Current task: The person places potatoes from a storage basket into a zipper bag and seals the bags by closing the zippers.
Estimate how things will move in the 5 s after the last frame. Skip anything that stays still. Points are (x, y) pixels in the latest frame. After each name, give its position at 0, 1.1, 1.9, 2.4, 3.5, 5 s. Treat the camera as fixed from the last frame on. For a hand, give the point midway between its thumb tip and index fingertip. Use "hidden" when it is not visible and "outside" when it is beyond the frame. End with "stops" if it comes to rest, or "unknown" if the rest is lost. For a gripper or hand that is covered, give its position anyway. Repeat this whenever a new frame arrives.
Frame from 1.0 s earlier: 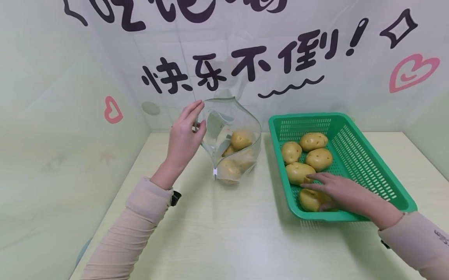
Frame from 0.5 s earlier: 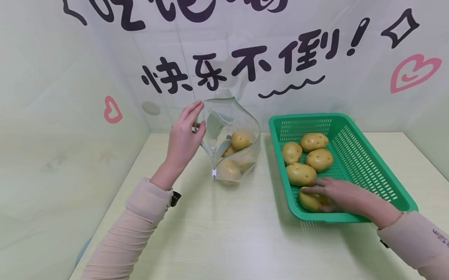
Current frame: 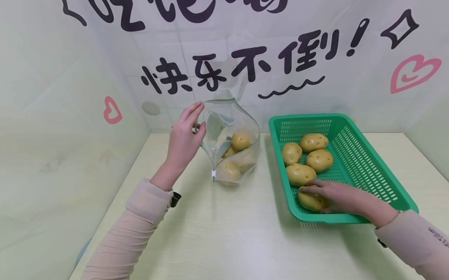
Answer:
yellow potato: (314, 199) (317, 167) (305, 138) (294, 128) (251, 125) (244, 165)
right hand: (303, 202) (310, 173) (300, 148) (289, 138) (247, 133) (229, 137)

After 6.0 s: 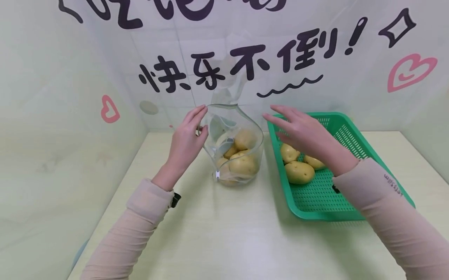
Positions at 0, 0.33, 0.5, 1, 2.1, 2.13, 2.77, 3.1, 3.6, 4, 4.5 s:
right hand: (265, 126) (276, 126) (281, 126) (295, 130) (307, 146) (307, 147) (305, 155) (304, 155) (304, 157) stops

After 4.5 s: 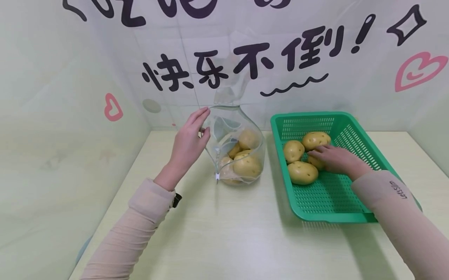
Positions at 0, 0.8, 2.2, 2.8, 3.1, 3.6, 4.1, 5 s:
yellow potato: (321, 158) (321, 158) (316, 128) (305, 115) (294, 112) (278, 114) (259, 120) (243, 131)
right hand: (307, 161) (309, 161) (308, 132) (299, 119) (288, 119) (272, 122) (254, 130) (237, 141)

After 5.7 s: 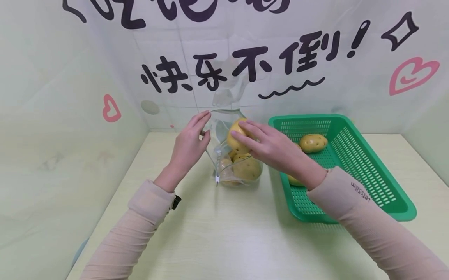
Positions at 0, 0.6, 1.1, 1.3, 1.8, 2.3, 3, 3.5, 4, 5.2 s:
yellow potato: (240, 136) (234, 151) stops
right hand: (234, 142) (239, 136) (245, 132) (251, 127) (276, 122) (290, 124) (302, 132) (304, 136) (303, 140) (301, 150)

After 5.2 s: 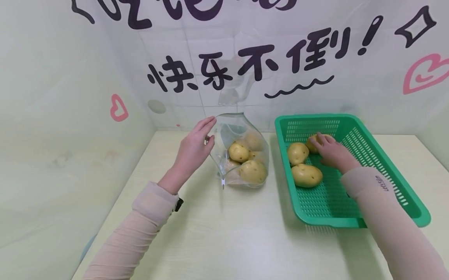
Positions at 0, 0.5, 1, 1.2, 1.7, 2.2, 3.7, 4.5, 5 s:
yellow potato: (320, 143) (321, 146) (322, 147) (322, 148) (321, 151) (322, 150) (306, 107) (264, 117) (251, 125)
right hand: (308, 151) (311, 151) (311, 152) (311, 152) (311, 152) (313, 151) (300, 111) (259, 121) (245, 130)

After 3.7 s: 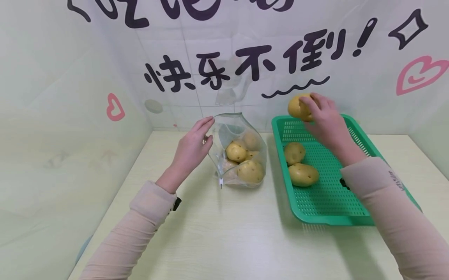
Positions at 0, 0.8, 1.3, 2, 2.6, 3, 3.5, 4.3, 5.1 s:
yellow potato: (303, 107) (262, 117) (249, 125) (241, 133) (240, 138) (237, 152) (235, 163) stops
right hand: (297, 111) (256, 121) (243, 129) (236, 138) (234, 143) (237, 138) (244, 134) (275, 130) (290, 144)

